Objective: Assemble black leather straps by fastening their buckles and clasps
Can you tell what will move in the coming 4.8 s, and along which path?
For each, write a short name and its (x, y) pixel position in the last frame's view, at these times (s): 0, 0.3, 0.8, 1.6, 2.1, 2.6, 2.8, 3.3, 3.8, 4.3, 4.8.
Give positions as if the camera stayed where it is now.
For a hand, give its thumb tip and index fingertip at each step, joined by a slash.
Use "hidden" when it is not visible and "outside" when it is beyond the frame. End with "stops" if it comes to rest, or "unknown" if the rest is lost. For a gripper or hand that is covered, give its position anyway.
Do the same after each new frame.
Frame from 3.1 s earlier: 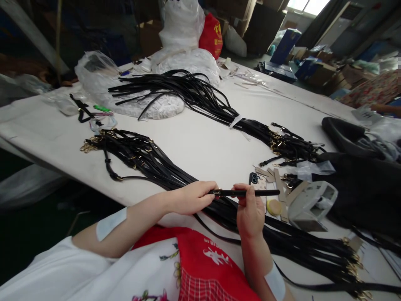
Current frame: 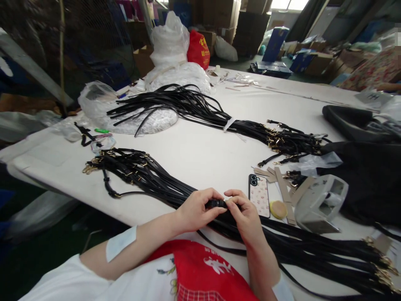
long black leather strap: (223, 204) (223, 205) (223, 203) (222, 205) (220, 206) (225, 211) (227, 212) (225, 209) (218, 207) (215, 210) (214, 216)
short black buckle strap: (211, 204) (212, 206) (211, 202) (212, 205) (209, 206) (216, 208) (216, 204) (199, 196) (198, 206) (190, 200) (201, 207)
left hand: (223, 209)/(224, 203) (225, 211)/(224, 206) (225, 208)/(223, 203) (226, 211)/(224, 206) (225, 213)/(223, 207) (222, 199)/(214, 206) (226, 207)/(213, 213) (201, 188)/(191, 202) (201, 216)/(203, 208) (192, 211)/(193, 201) (207, 220)/(208, 209)
right hand: (228, 201)/(226, 208) (227, 201)/(225, 209) (227, 203)/(227, 207) (226, 204)/(225, 208) (226, 205)/(224, 210) (219, 212)/(217, 203) (221, 211)/(217, 204) (222, 211)/(224, 208) (217, 212)/(211, 209) (215, 209)/(219, 221) (215, 214)/(220, 230)

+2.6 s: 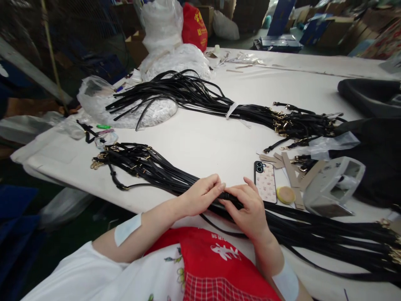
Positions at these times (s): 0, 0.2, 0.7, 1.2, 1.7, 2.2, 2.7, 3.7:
long black leather strap: (229, 198) (232, 199) (229, 196) (222, 194) (219, 198) (218, 203) (221, 200) (211, 192)
short black buckle strap: (221, 196) (220, 192) (202, 184) (202, 195) (194, 189) (205, 195) (207, 195) (112, 142)
left hand: (226, 187)/(218, 194) (230, 195)/(217, 201) (203, 177)/(195, 191) (206, 204)/(207, 196) (196, 200)/(197, 189) (212, 208)/(212, 197) (218, 209)/(214, 200) (113, 134)/(108, 141)
right hand: (224, 199)/(221, 191) (226, 198)/(221, 192) (226, 198)/(228, 196) (221, 199)/(215, 196) (219, 196)/(224, 208) (220, 201)/(225, 216) (223, 199)/(226, 213) (221, 201)/(218, 198)

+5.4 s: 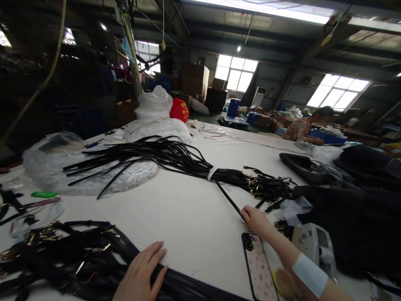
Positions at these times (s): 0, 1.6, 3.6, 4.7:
long black leather strap: (229, 200) outside hidden (226, 289)
short black buckle strap: hidden hidden (238, 210) (186, 238)
left hand: (164, 268)/(166, 251) outside (228, 211)/(224, 210) (196, 263)/(204, 254)
right hand: (243, 210)/(243, 218) outside unknown

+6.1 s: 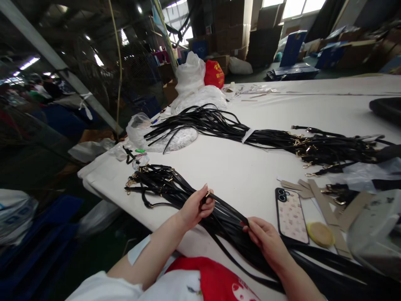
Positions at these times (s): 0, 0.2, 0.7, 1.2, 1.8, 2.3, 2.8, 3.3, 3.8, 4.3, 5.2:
long black leather strap: (242, 218) (240, 219) (248, 230) (282, 227) (281, 224) (280, 224) (277, 229) (281, 225) (266, 228) (259, 231) (266, 229)
short black buckle strap: (204, 200) (213, 208) (197, 225) (247, 224) (245, 224) (243, 224) (245, 223) (250, 224) (249, 226) (248, 230) (238, 211)
left hand: (209, 185)/(207, 203) (229, 203)/(219, 214) (250, 236)/(248, 240) (248, 228)/(252, 237) (253, 222)/(249, 231) (252, 221)/(247, 231) (251, 221)/(248, 229) (256, 229)/(257, 226) (261, 234)/(257, 230) (262, 237)/(261, 233) (243, 200)/(252, 212)
right hand: (249, 220)/(243, 229) (245, 222)/(242, 231) (249, 232)/(243, 215) (285, 225)/(272, 222) (283, 221)/(279, 218) (270, 222)/(270, 220) (261, 226)/(261, 224) (279, 228)/(274, 219) (274, 222)/(273, 237) (266, 227)/(265, 241) (258, 231)/(261, 230)

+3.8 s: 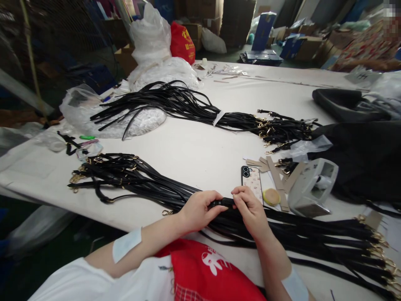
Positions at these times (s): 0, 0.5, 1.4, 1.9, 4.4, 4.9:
long black leather strap: (231, 202) (224, 206) (230, 204) (219, 203) (236, 210) (218, 197)
short black buckle strap: (216, 203) (215, 207) (206, 192) (194, 195) hidden hidden
left hand: (225, 208)/(223, 205) (226, 211)/(226, 207) (210, 181)/(219, 191) (207, 206)/(211, 202) unknown
right hand: (236, 197)/(235, 209) (230, 202)/(229, 213) (224, 206)/(226, 205) (226, 209)/(218, 198) (219, 212)/(215, 197) (219, 210)/(219, 198)

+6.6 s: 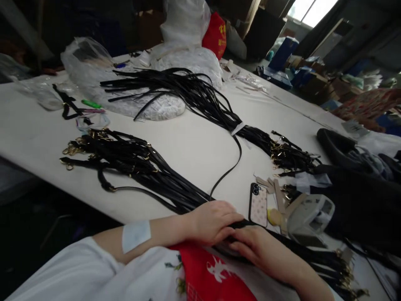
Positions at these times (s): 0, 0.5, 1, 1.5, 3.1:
long black leather strap: (231, 169) (204, 206) (244, 221) (227, 209) (252, 222)
right hand: (235, 238)/(238, 246) (339, 273)/(363, 299) (323, 237)/(312, 234) (238, 213)/(232, 217) (214, 223)/(212, 223)

